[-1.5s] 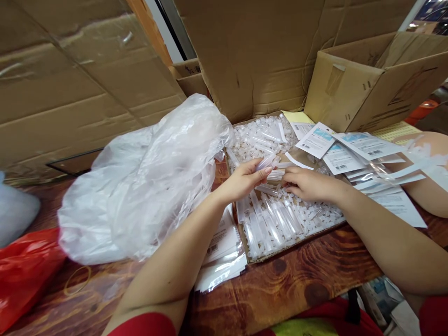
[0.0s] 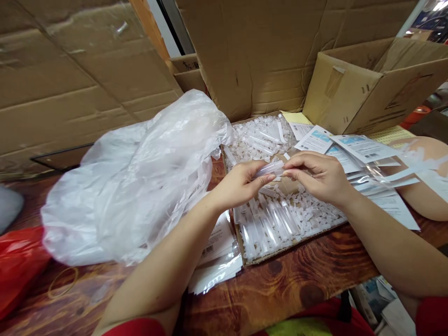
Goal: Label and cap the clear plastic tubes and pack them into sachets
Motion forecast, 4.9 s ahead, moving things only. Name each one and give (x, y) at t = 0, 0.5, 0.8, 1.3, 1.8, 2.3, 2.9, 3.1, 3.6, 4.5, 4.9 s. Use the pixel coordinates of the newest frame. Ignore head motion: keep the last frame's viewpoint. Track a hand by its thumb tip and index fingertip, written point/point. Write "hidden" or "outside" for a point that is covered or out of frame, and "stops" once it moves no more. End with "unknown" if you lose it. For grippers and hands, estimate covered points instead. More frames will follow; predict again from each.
bunch of clear plastic tubes: (270, 169) (273, 170) (267, 166) (273, 171) (277, 176) (264, 158) (264, 161) (264, 165) (272, 168) (273, 170) (270, 167)
left hand: (276, 176)/(263, 183) (279, 178)/(268, 184) (279, 175)/(266, 182) (281, 181)/(269, 187) (283, 186)/(271, 188) (272, 168)/(258, 164) (273, 169)/(258, 167) (275, 174)/(259, 171) (280, 178)/(263, 174) (278, 181)/(265, 177) (277, 175)/(262, 172)
right hand: (286, 169)/(284, 173) (281, 173)/(284, 172) (293, 161)/(291, 154) (287, 167)/(284, 163) (283, 173)/(284, 176) (305, 179)/(302, 181) (289, 159)/(287, 156) (281, 170)/(280, 166) (279, 168)/(289, 180) (282, 170)/(285, 179) (287, 171)/(282, 170)

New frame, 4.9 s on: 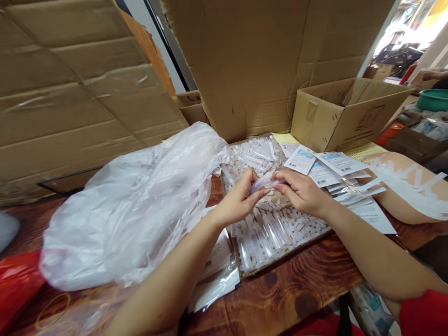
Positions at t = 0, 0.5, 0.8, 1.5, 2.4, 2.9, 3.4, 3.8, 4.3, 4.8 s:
bunch of clear plastic tubes: (261, 183) (229, 165) hidden hidden hidden hidden hidden hidden hidden hidden
left hand: (268, 189)/(255, 188) (238, 166)/(229, 171) (237, 167)/(237, 168) (263, 183)/(264, 188) (274, 193)/(264, 193) (275, 194)/(265, 194) (267, 184)/(264, 183) (251, 178)/(250, 166) (262, 196)/(267, 190) (272, 187)/(273, 188)
right hand: (276, 186)/(272, 185) (267, 159)/(266, 154) (270, 175)/(268, 174) (284, 181)/(282, 176) (278, 187)/(281, 189) (279, 189)/(281, 191) (284, 174)/(284, 188) (283, 191)/(275, 193) (285, 195)/(280, 195) (282, 179)/(285, 177)

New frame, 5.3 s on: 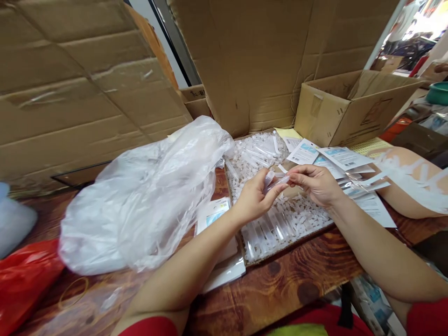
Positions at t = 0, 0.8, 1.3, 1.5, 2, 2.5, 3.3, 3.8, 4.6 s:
small bunch of clear plastic tubes: (270, 178) (257, 172) (239, 162) (244, 165) (246, 167) (245, 167) (243, 166) (252, 171) (277, 187)
left hand: (285, 186)/(273, 187) (276, 172)/(262, 181) (256, 154)/(243, 172) (262, 160)/(244, 174) (264, 163)/(246, 176) (262, 163)/(245, 175) (260, 162)/(245, 175) (270, 167)/(256, 180) (286, 188)/(283, 190)
right hand: (290, 177)/(290, 174) (279, 174)/(274, 173) (289, 187)/(283, 191) (287, 187)/(280, 187) (288, 189)/(278, 189) (295, 186)/(285, 184) (296, 195)/(292, 200) (289, 177)/(283, 178) (282, 182)/(282, 180)

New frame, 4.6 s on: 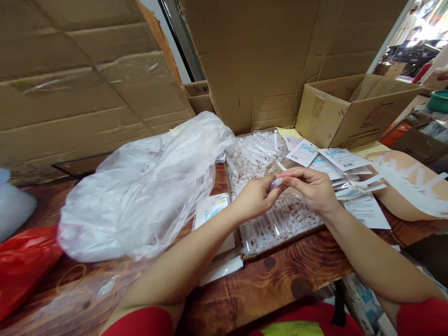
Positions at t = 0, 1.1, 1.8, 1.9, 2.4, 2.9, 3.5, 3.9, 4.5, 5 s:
small bunch of clear plastic tubes: (275, 184) (260, 167) (261, 168) (261, 169) (263, 172) (264, 170) (259, 171) (262, 182) (268, 191) (263, 168)
left hand: (284, 185)/(281, 188) (275, 168)/(257, 178) (278, 168)/(264, 181) (279, 170)/(265, 183) (279, 173)/(265, 184) (281, 174)/(267, 184) (275, 172)/(261, 182) (269, 178)/(262, 187) (272, 186)/(266, 193) (275, 177)/(266, 178)
right hand: (281, 179)/(281, 177) (299, 189)/(301, 188) (281, 184)/(279, 179) (279, 185)/(278, 181) (280, 184)/(281, 188) (279, 183)/(283, 190) (276, 185)/(277, 186) (274, 180)/(280, 192) (274, 180)/(272, 189) (281, 173)/(284, 180)

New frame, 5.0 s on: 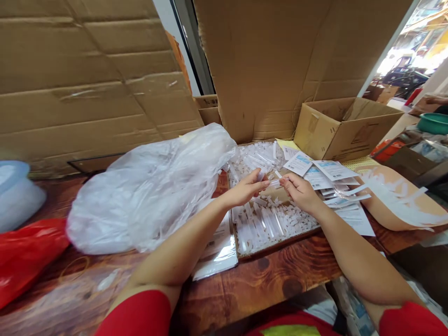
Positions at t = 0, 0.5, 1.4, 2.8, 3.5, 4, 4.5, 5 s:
small bunch of clear plastic tubes: (261, 175) (240, 163) hidden hidden hidden hidden hidden hidden
left hand: (272, 182)/(264, 183) (250, 167)/(247, 167) (245, 172)/(241, 170) (270, 189)/(278, 180) (268, 189)/(262, 186) (267, 186)/(263, 190) (246, 174)/(239, 161) (225, 178)/(232, 176)
right hand: (277, 180)/(280, 187) (282, 187)/(285, 187) (269, 177)/(267, 181) (276, 177)/(279, 189) (271, 186)/(275, 187) (272, 176)/(277, 193) (272, 197)/(273, 197) (275, 194)/(264, 194)

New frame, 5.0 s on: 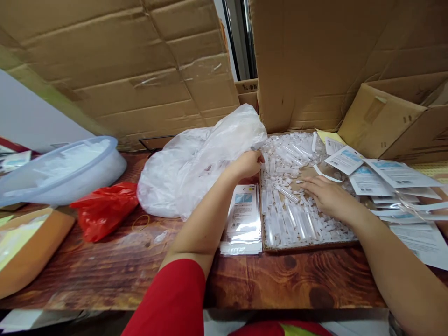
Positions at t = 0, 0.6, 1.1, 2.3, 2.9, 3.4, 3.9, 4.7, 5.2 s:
clear plastic tube: hidden hidden (289, 184) (312, 178) (302, 177) (285, 208) (285, 207) (267, 189) (280, 202)
small white tube cap: hidden hidden hidden (344, 160) (330, 167) (298, 203) (293, 205) hidden hidden
left hand: (257, 166)/(263, 164) (262, 171)/(271, 162) (284, 186)/(291, 185) (305, 181)/(302, 181) (298, 181)/(293, 184) (282, 214)/(281, 214) (282, 212)/(281, 210) (262, 195)/(264, 193) (274, 208)/(278, 205)
right hand: (310, 190)/(296, 188) (313, 186)/(306, 188) (320, 197)/(307, 201) (346, 164)/(345, 162) (332, 170)/(335, 171) (298, 208)/(299, 204) (292, 207)/(297, 205) (293, 185)/(292, 182) (306, 184)/(305, 177)

